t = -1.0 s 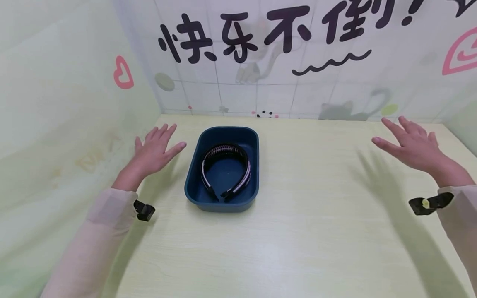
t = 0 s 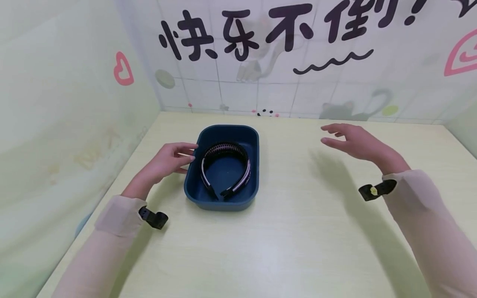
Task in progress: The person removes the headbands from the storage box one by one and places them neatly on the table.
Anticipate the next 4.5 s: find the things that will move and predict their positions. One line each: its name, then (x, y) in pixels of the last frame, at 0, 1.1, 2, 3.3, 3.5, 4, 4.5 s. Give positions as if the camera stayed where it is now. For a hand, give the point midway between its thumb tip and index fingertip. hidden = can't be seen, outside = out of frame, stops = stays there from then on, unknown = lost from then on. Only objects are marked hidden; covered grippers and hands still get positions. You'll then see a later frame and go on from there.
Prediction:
right hand: (313, 135) (263, 136) (230, 138) (210, 139) (211, 140) stops

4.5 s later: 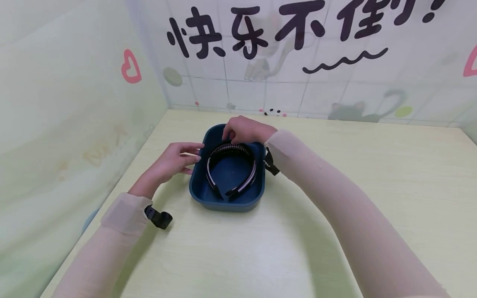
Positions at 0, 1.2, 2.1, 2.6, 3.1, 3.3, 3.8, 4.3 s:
black toothed headband: (231, 166) (233, 160) (238, 149) (248, 140) (263, 134) (271, 132) (285, 134) (292, 141)
right hand: (219, 141) (222, 134) (226, 122) (235, 114) (251, 107) (259, 105) (273, 109) (282, 117)

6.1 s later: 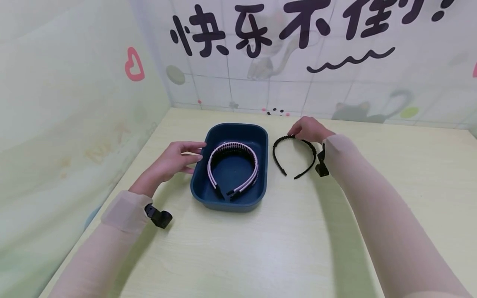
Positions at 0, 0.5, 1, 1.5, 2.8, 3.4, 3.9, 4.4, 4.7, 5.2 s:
right hand: (286, 136) (285, 137) (284, 135) (283, 127) (246, 124) (229, 130) (223, 136) (218, 142) (219, 144) (222, 144)

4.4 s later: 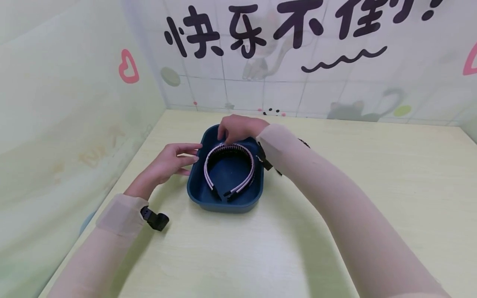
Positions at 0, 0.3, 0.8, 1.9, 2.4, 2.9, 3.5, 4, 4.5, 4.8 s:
pale pink toothed headband: (229, 169) (229, 169) (229, 168) (231, 165) (233, 163) (235, 159) (243, 153) (256, 147) (273, 143) (283, 142)
right hand: (214, 142) (215, 145) (218, 144) (218, 140) (221, 137) (223, 131) (231, 123) (243, 118) (258, 114) (268, 114)

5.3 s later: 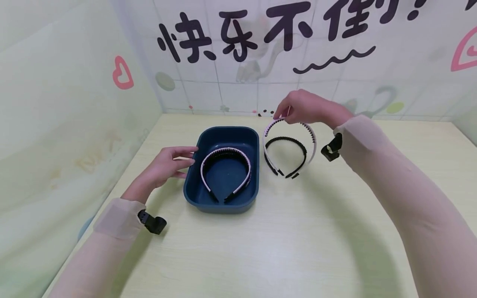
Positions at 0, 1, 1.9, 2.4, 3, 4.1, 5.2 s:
pale pink toothed headband: (289, 146) (313, 154) (325, 160) (328, 159) (328, 161) stops
right hand: (273, 119) (297, 130) (310, 137) (312, 137) (313, 141) (311, 144) (304, 137)

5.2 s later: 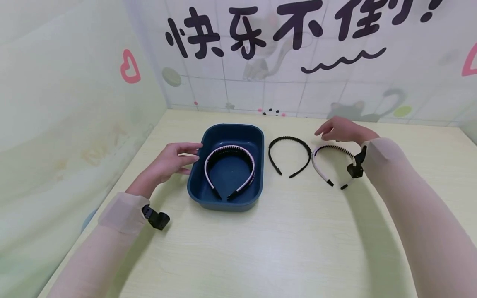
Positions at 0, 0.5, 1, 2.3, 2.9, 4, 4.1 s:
right hand: (310, 137) (298, 134) (288, 131) (251, 129) (236, 132) (217, 140) (217, 141)

